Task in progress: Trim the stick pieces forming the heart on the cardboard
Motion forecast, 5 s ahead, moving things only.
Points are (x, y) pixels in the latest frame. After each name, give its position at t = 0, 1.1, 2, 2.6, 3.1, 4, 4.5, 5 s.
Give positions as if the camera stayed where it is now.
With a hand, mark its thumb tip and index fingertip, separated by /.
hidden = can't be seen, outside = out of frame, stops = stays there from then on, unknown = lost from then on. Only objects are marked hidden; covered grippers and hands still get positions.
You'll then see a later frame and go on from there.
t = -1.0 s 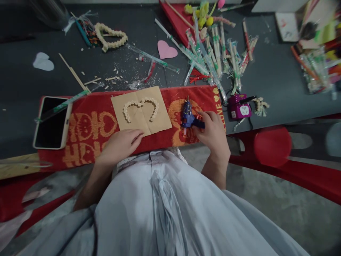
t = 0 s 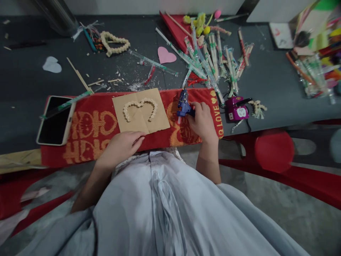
left hand: (142, 139)/(145, 137) (140, 139)/(143, 139) (136, 139)/(140, 138) (129, 134)/(134, 133) (130, 130)/(135, 128) (123, 132)/(120, 136) (88, 99)/(89, 100) (86, 80)/(72, 82)
right hand: (189, 115)/(190, 105) (184, 115)/(187, 105) (189, 115)/(181, 109) (173, 114)/(171, 114) (168, 116)/(171, 121) (173, 120)/(171, 122) (157, 122)/(156, 124) (153, 123)/(153, 125)

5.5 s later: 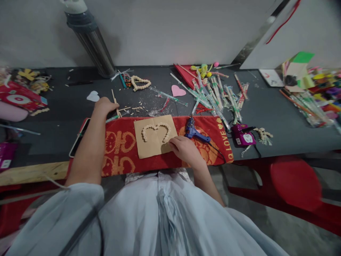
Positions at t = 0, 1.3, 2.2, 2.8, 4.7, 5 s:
left hand: (120, 106)/(112, 109) (152, 106)/(150, 106) (159, 118)/(155, 119) (146, 128)/(142, 130) (139, 131)/(138, 131) (149, 129)/(149, 130)
right hand: (170, 144)/(169, 146) (206, 133)/(203, 136) (214, 104)/(213, 105) (209, 98)/(209, 99) unknown

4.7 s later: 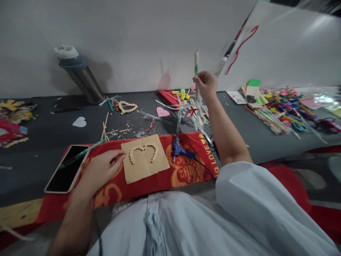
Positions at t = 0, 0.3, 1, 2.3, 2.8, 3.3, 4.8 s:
wooden chopstick: hidden hidden (179, 110) (172, 112) (136, 101) (115, 127) (106, 152)
wooden chopstick: hidden hidden (180, 111) (173, 112) (138, 102) (116, 127) (108, 152)
clear chopstick wrapper: hidden hidden (190, 123) (184, 123) (185, 136) stops
left hand: (125, 157)/(125, 155) (135, 154)/(136, 153) (178, 105)/(176, 105) (170, 105)/(168, 108) (121, 92)/(119, 98) (94, 131)/(92, 135) (98, 170)/(98, 169)

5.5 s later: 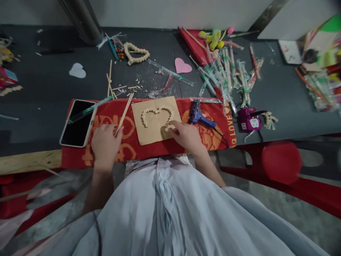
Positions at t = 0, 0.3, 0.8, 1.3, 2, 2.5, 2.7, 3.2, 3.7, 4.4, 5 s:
wooden chopstick: (125, 114) (125, 115) (125, 111) (148, 123) (157, 129) (135, 138) (114, 135) (99, 137) (94, 144) stops
left hand: (121, 129)/(118, 126) (120, 129)/(118, 127) (117, 128)/(116, 128) (135, 136)/(137, 135) (143, 140)/(144, 138) (132, 144)/(135, 142) (115, 140)/(118, 138) (97, 134)/(100, 134) (58, 136)/(63, 134) (66, 134)/(72, 132) (62, 134)/(66, 133)
right hand: (171, 129)/(169, 125) (166, 129)/(166, 128) (166, 129)/(165, 127) (166, 116)/(160, 113) (165, 122)/(162, 127) (140, 138)/(137, 137) (139, 137)/(135, 133) (147, 133)/(144, 132) (154, 132)/(151, 131) (155, 134)/(151, 134) (153, 135)/(149, 134)

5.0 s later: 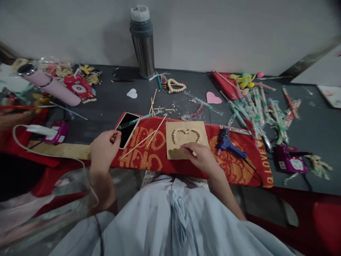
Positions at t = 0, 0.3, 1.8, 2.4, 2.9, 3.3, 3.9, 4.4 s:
red and yellow scissors: hidden hidden (103, 103) (156, 94) (202, 95) (218, 114) (217, 131) (215, 147)
wooden chopstick: (157, 130) (157, 130) (157, 130) (157, 130) (158, 129) (159, 129) (159, 128) (163, 120)
left hand: (118, 134)/(119, 133) (107, 133)/(106, 133) (85, 93)/(79, 93) (149, 104)/(147, 106) (199, 115)/(195, 118) (207, 126)/(199, 133) (159, 131)/(155, 133) (163, 124)/(160, 126)
right hand: (184, 150)/(180, 149) (185, 150)/(180, 149) (183, 148)/(177, 147) (171, 124)/(167, 112) (192, 121)/(203, 104) (216, 131)/(225, 123) unknown

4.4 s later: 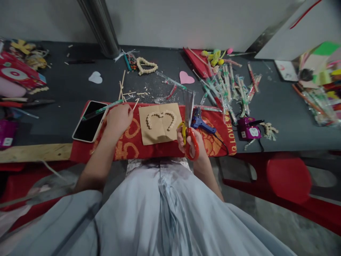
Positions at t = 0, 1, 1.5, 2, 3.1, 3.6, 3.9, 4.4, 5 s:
red and yellow scissors: (188, 128) (161, 128) (155, 124) (136, 107) (34, 120) stops
red-handled pruning shears: (26, 105) (26, 105) (26, 105) (26, 105) (26, 105) (26, 105) (21, 104) (63, 79) (146, 93)
wooden chopstick: (134, 107) (139, 113) (128, 107) (110, 126) (116, 130) (118, 127) (119, 126) (119, 126) hidden
left hand: (133, 111)/(131, 114) (134, 119)/(137, 116) (125, 115)/(126, 114) (137, 127)/(132, 126) (47, 132)/(43, 134) (28, 106)/(26, 103) (40, 101)/(24, 97) (67, 93)/(58, 80) (148, 111)/(140, 107)
right hand: (186, 137)/(179, 134) (157, 139)/(158, 132) (154, 133)/(159, 132) (136, 116)/(140, 112) (129, 109)/(127, 107) (137, 111)/(140, 117) (142, 110)/(143, 116) (147, 114)/(148, 120) (147, 106)/(146, 113)

